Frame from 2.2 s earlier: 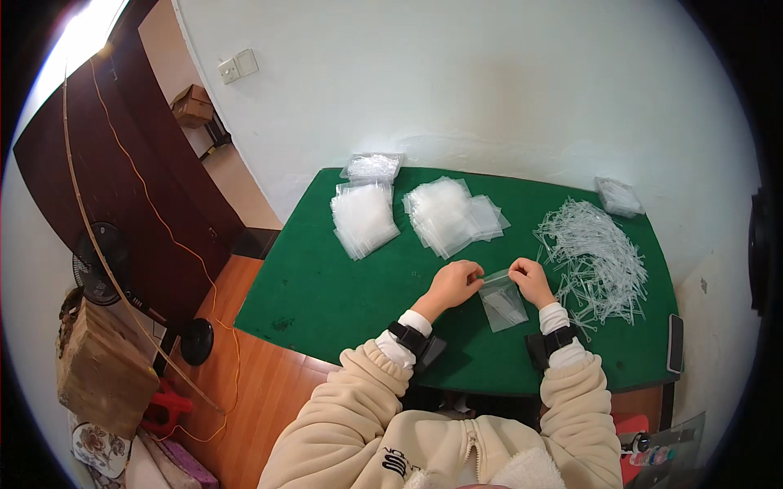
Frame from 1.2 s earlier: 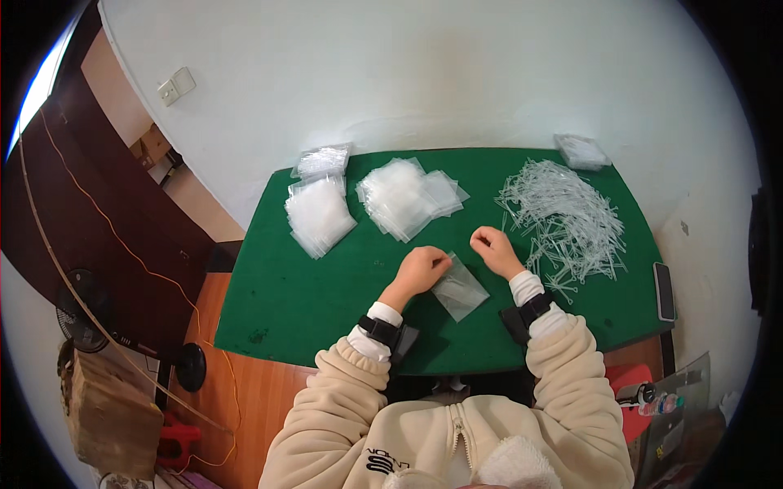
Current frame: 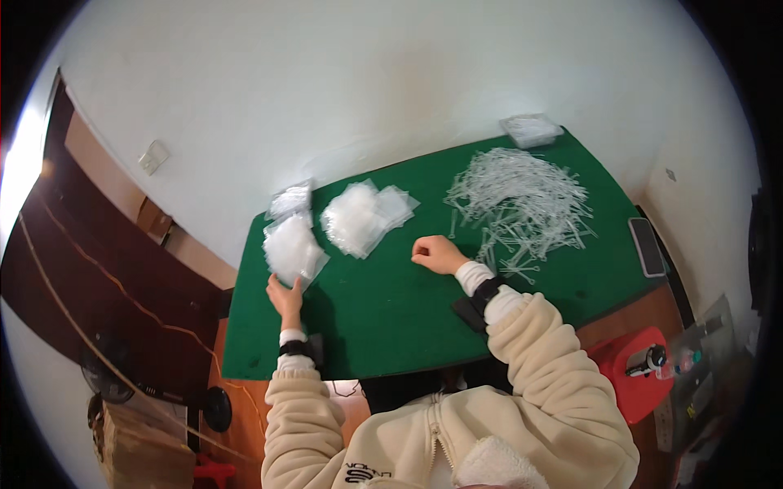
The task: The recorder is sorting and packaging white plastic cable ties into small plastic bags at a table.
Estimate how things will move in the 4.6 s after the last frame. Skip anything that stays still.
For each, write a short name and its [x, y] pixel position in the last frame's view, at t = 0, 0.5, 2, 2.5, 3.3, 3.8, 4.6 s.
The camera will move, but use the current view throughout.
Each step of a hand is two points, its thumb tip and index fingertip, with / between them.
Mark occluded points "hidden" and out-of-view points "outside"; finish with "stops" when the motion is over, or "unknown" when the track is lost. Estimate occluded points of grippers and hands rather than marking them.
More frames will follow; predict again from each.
small clear zip bag: hidden hidden [384, 220] [416, 225] [390, 229] stops
left hand: [297, 281]/[275, 275] [351, 262]/[348, 256] [356, 237]/[352, 239] [388, 252]/[384, 256] [341, 226]/[340, 222] [350, 233]/[326, 223] [391, 245]/[399, 240]

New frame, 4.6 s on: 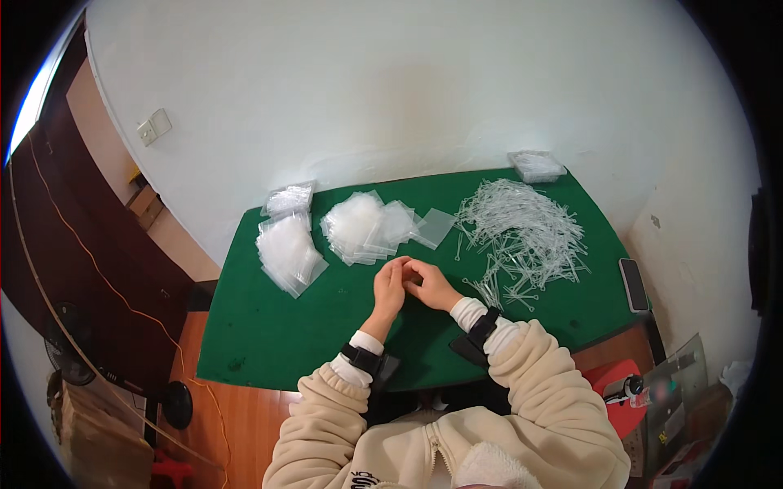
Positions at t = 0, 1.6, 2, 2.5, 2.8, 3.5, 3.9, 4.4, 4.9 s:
single white cable tie: [403, 265] [410, 268] [418, 273] stops
pile of white cable ties: [521, 235] [512, 223] [506, 221] [507, 229] [511, 237] [499, 231] stops
left hand: [400, 259]/[406, 255] [405, 268]/[416, 266] [419, 276]/[430, 275] [422, 276]/[434, 275] unknown
right hand: [404, 285]/[402, 275] [517, 203]/[521, 190] [484, 192]/[478, 186] [514, 200]/[513, 200] [515, 215]/[516, 215] [553, 190]/[554, 189] [524, 185]/[520, 174] [525, 191]/[522, 182] [551, 219]/[543, 220]

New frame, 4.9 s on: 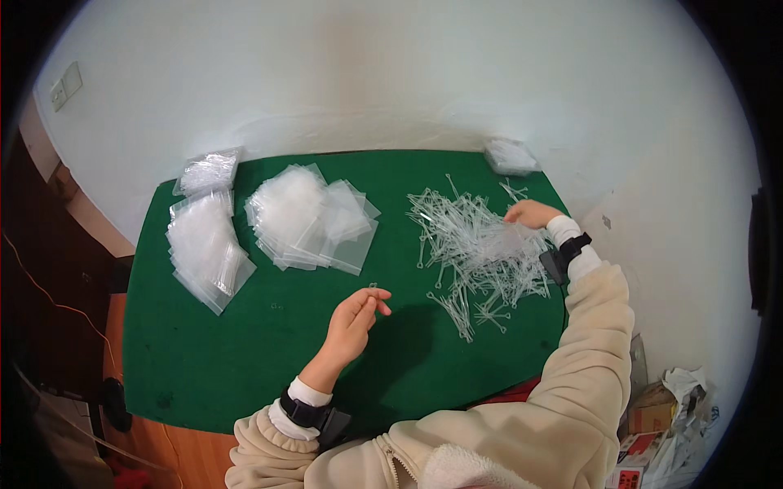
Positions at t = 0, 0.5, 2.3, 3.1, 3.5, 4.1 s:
pile of white cable ties: [481, 244] [481, 244] [481, 244] [491, 252] [498, 263] [494, 264]
small bunch of white cable ties: [513, 191] [510, 190] [518, 215] hidden hidden hidden
left hand: [375, 299]/[388, 299] [376, 303]/[389, 300] [374, 295]/[385, 295] [373, 290]/[380, 285] stops
right hand: [518, 220]/[508, 219] [512, 194]/[507, 187] [527, 226]/[516, 217] [471, 287]/[477, 267] [436, 332]/[449, 298] [446, 361]/[445, 340]

